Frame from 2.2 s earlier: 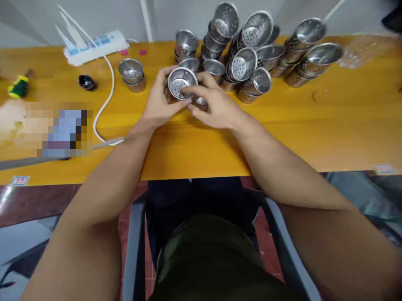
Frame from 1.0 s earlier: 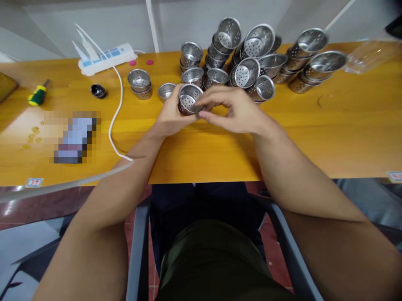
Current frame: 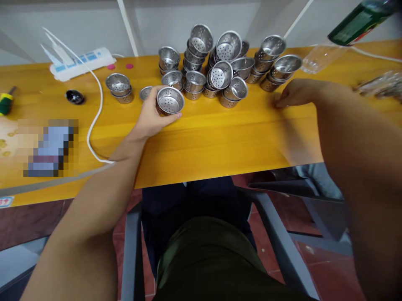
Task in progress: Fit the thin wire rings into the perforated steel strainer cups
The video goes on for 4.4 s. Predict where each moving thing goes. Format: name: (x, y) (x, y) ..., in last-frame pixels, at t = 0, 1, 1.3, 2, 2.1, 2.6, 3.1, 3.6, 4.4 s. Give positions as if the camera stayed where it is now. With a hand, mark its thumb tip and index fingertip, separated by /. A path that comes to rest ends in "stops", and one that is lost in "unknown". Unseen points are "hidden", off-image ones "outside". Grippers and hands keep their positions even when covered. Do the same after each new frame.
thin wire ring: hidden (180, 96) (180, 96) (181, 97) (180, 98) (180, 99) (177, 105) (175, 108) (169, 102)
left hand: (184, 115)/(170, 90) (185, 120)/(170, 92) (185, 123)/(170, 92) (188, 119)/(173, 92) (187, 120)/(172, 92) (188, 121)/(173, 95) (185, 121)/(172, 99) (184, 125)/(172, 98) (181, 119)/(168, 91)

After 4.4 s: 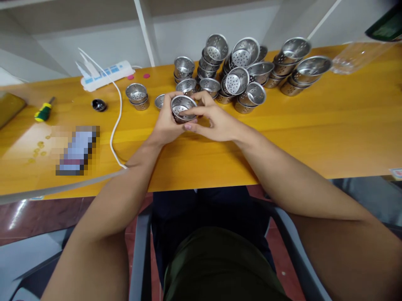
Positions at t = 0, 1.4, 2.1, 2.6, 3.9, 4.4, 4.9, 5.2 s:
perforated steel strainer cup: (183, 109) (201, 110) (192, 95) (192, 95) (192, 95) (192, 95) (181, 106) (172, 101)
perforated steel strainer cup: (160, 102) (160, 102) (165, 104) (162, 99) (188, 118) (191, 125) (189, 124) (193, 109)
left hand: (195, 124)/(183, 96) (191, 124)/(186, 102) (173, 112)/(161, 92) (170, 112)/(157, 93) (198, 135)/(190, 110) (189, 118)/(189, 104) (178, 121)/(175, 115) (180, 117)/(169, 100)
right hand: (181, 131)/(177, 119) (196, 108)/(201, 113) (200, 107)/(195, 103) (186, 126)/(180, 117) (194, 100)/(195, 109) (209, 119)/(218, 118) (191, 131)/(189, 129) (197, 119)/(193, 111)

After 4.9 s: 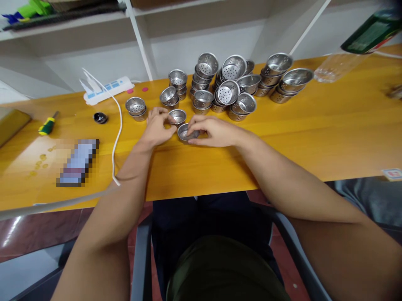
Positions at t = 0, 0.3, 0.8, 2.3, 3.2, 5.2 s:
perforated steel strainer cup: (177, 118) (168, 114) (179, 118) (162, 117) (168, 123) (168, 123)
perforated steel strainer cup: (187, 133) (190, 119) hidden (189, 115) stops
perforated steel strainer cup: (136, 105) (136, 105) (136, 105) (136, 105) (132, 100) (171, 113)
left hand: (176, 130)/(173, 124) (178, 127)/(167, 111) (189, 133)/(182, 107) (174, 124)/(160, 110) (149, 112)/(133, 91) unknown
right hand: (189, 140)/(187, 138) (194, 128)/(190, 121) (184, 131)/(182, 134) (198, 122)/(207, 124) (194, 118)/(194, 119) (207, 121)/(206, 122)

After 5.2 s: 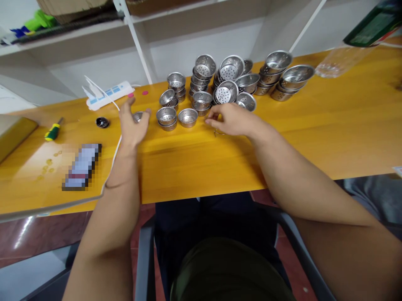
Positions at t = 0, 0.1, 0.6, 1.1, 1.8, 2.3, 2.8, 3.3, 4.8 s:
perforated steel strainer cup: (138, 118) (140, 119) (174, 113) (184, 130) (182, 130) (161, 106) (167, 111) (164, 108) (164, 108)
perforated steel strainer cup: (227, 92) (227, 92) (227, 92) (227, 92) (227, 92) (227, 92) (227, 92) (226, 91) (182, 116)
perforated steel strainer cup: hidden hidden hidden hidden hidden hidden hidden (221, 99) (175, 125)
right hand: (207, 122)/(206, 123) (207, 119)/(206, 120) (191, 126)/(178, 123) (190, 141)/(191, 141) (179, 139)/(189, 136) (199, 124)/(209, 127) (200, 119)/(203, 121) (214, 106)/(221, 102) (182, 137)/(181, 128)

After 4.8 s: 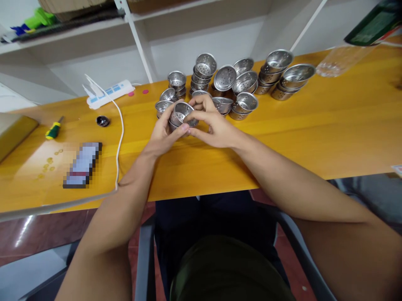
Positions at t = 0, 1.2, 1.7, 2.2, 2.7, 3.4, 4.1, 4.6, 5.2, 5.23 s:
perforated steel strainer cup: (182, 115) (186, 117) (186, 116) (186, 110) hidden hidden (176, 126) stops
perforated steel strainer cup: (176, 124) (174, 124) (177, 131) (175, 130) (176, 122) (181, 123) (169, 114) (171, 115) (174, 121) (174, 121)
perforated steel strainer cup: (222, 105) (222, 105) (222, 105) (222, 105) (222, 105) (222, 105) (222, 105) (221, 106) (190, 104) (187, 109)
left hand: (185, 130)/(184, 102) (188, 134)/(181, 107) (191, 133)/(181, 112) (191, 136)/(179, 120) (188, 136)/(172, 104) (194, 138)/(186, 114) (179, 125)/(162, 101) (180, 124)/(162, 102) (192, 137)/(178, 98) (192, 137)/(179, 98)
right hand: (182, 136)/(182, 127) (200, 136)/(208, 128) (191, 117)/(191, 116) (188, 118)/(183, 122) (195, 122)/(180, 115) (185, 137)/(192, 130) (200, 122)/(210, 121) (214, 110)/(219, 108) (189, 127)/(190, 124) (187, 129)/(187, 127)

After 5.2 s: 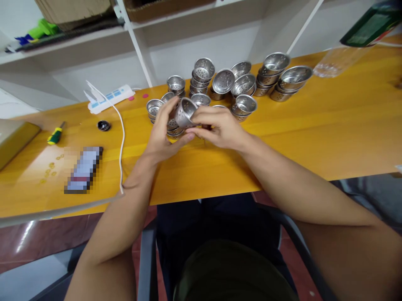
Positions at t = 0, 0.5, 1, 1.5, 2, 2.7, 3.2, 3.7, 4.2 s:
perforated steel strainer cup: (177, 134) (177, 134) (177, 134) (177, 134) (177, 134) (177, 134) (177, 134) (164, 134) hidden
perforated steel strainer cup: (155, 107) (155, 107) (155, 107) (155, 107) (155, 107) (155, 107) (155, 109) (145, 110) (128, 110)
perforated steel strainer cup: (176, 130) (176, 130) (176, 130) (176, 130) (176, 130) (176, 130) (176, 130) (162, 129) hidden
perforated steel strainer cup: (173, 125) (173, 125) (173, 125) (173, 125) (173, 125) (173, 125) (173, 125) (160, 124) hidden
perforated steel strainer cup: (186, 113) (187, 122) (183, 127) (182, 123) (164, 112) (172, 113) (173, 114) (158, 116) (151, 115)
left hand: (192, 140)/(179, 101) (198, 136)/(189, 108) (186, 125)/(187, 113) (172, 117)/(185, 115) (175, 124)/(159, 98) (179, 127)/(163, 101) (166, 127)/(147, 105) unknown
right hand: (188, 132)/(187, 130) (196, 141)/(199, 138) (193, 143)/(200, 135) (191, 128)/(201, 123) (202, 123)/(210, 123) (208, 126)/(212, 124) (185, 138)/(181, 128) (174, 157)/(163, 137) (192, 122)/(188, 118)

